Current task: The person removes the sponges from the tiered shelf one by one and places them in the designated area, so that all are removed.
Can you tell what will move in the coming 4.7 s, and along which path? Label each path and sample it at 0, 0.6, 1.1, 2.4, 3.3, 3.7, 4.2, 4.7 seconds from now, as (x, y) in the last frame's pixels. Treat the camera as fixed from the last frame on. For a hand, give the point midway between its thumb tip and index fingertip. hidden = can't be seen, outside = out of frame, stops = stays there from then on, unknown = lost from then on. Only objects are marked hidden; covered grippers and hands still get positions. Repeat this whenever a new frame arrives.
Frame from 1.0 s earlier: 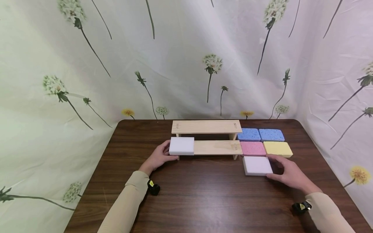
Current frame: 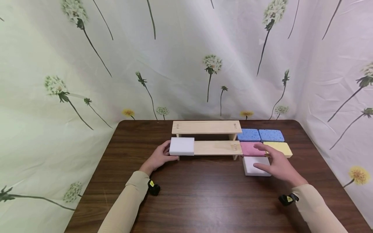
right hand: (246, 155) (226, 152) (210, 150) (188, 146) (184, 146) (185, 145) (187, 146) (191, 148)

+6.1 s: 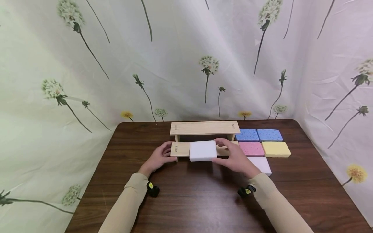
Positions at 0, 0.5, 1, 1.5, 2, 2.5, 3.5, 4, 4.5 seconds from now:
white sponge: (203, 151) (213, 153) (222, 153) (230, 154) (241, 153) (251, 154) (272, 157) (282, 159) (289, 161)
right hand: (205, 150) (214, 152) (223, 153) (232, 153) (243, 153) (253, 154) (274, 157) (284, 158) (291, 161)

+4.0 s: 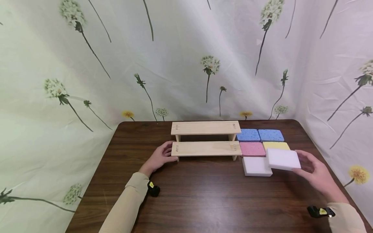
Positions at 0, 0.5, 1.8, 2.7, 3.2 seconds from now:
white sponge: (283, 159) (291, 162) (290, 169) (286, 167) (284, 166)
right hand: (285, 158) (292, 161) (291, 169) (287, 168) (285, 167)

